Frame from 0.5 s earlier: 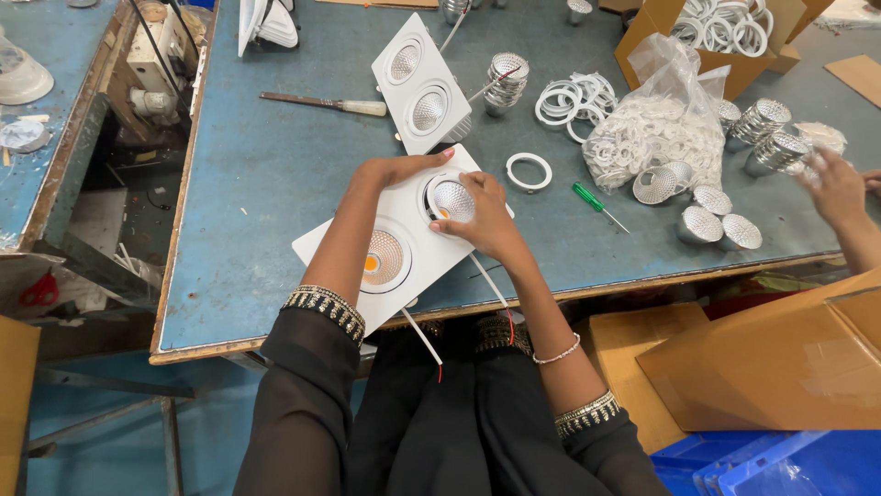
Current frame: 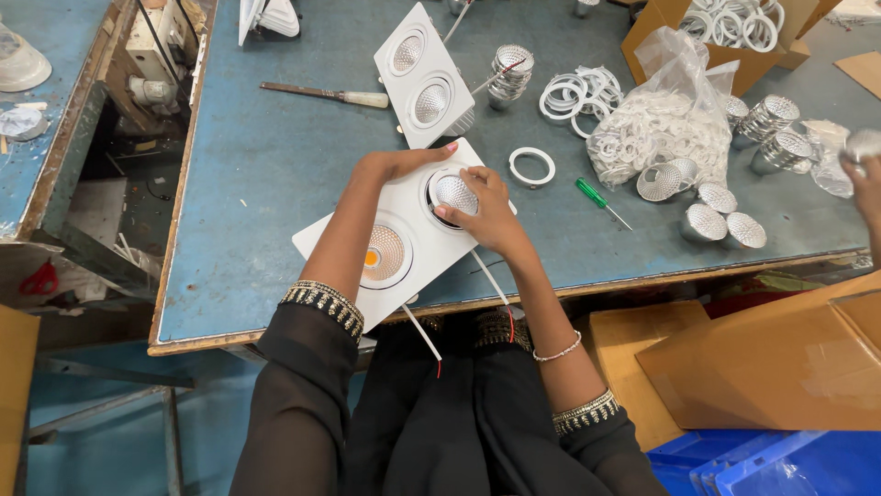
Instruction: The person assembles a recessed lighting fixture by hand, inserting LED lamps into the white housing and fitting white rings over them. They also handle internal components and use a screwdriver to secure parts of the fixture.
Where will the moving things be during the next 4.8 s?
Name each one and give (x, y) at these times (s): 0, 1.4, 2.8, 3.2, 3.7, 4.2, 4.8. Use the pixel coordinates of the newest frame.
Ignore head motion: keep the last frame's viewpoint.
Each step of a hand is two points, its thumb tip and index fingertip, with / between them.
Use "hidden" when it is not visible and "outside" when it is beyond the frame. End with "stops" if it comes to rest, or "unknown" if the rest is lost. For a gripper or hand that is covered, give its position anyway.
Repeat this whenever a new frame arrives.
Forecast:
white twin-lamp recessed light fixture: (406, 231) (406, 238) (463, 262) stops
left hand: (456, 150)/(446, 155) (432, 149)/(443, 191) (489, 189)/(462, 210) (473, 175)/(487, 203) (474, 178)/(473, 212) (478, 176)/(473, 210) (449, 165)/(473, 197)
right hand: (438, 213)/(462, 176) (440, 219)/(463, 174) (497, 249)/(514, 196) (496, 240)/(511, 192) (493, 237)/(509, 191) (489, 236)/(509, 189) (512, 211)/(514, 182)

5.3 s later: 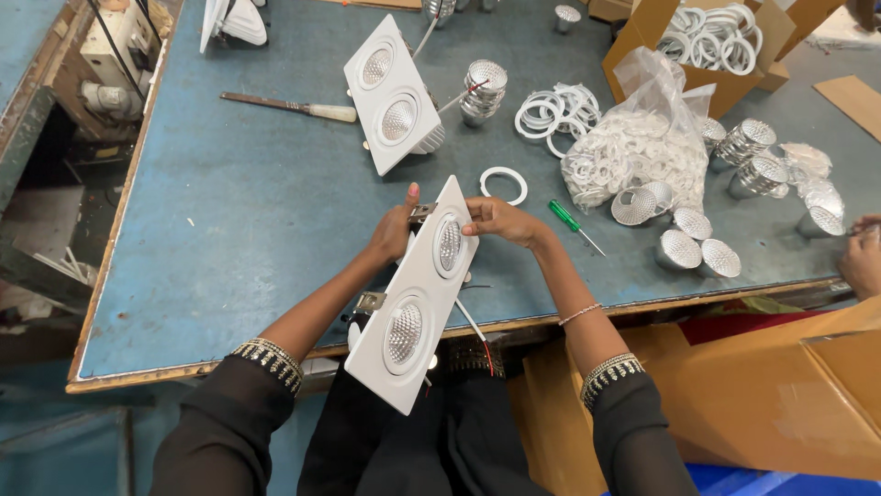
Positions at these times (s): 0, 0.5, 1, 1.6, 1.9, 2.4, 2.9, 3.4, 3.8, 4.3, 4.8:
white twin-lamp recessed light fixture: (421, 292) (423, 290) (426, 288) (424, 291) (425, 288) (431, 293) (432, 295) (415, 252) (417, 245) stops
metal file with white handle: (290, 106) (290, 106) (290, 106) (290, 106) (290, 106) (290, 106) (290, 106) (290, 106) (290, 106) (296, 112) (425, 5)
left hand: (412, 190)/(426, 226) (415, 188)/(420, 228) (415, 189)/(418, 229) (416, 190)/(423, 224) (420, 190)/(423, 228) (423, 192)/(412, 225) (457, 230)/(422, 232) (422, 173)/(397, 193) (341, 134)/(331, 98) (337, 132)/(337, 112) (392, 56)/(376, 52)
right hand: (462, 232)/(445, 214) (441, 263)/(460, 235) (440, 266)/(449, 244) (462, 225)/(448, 208) (461, 228)/(447, 206) (463, 232)/(462, 209) (536, 229)/(570, 215) (559, 232)/(569, 227) (466, 315)/(468, 298) (502, 327)/(501, 311) (482, 295)/(504, 249)

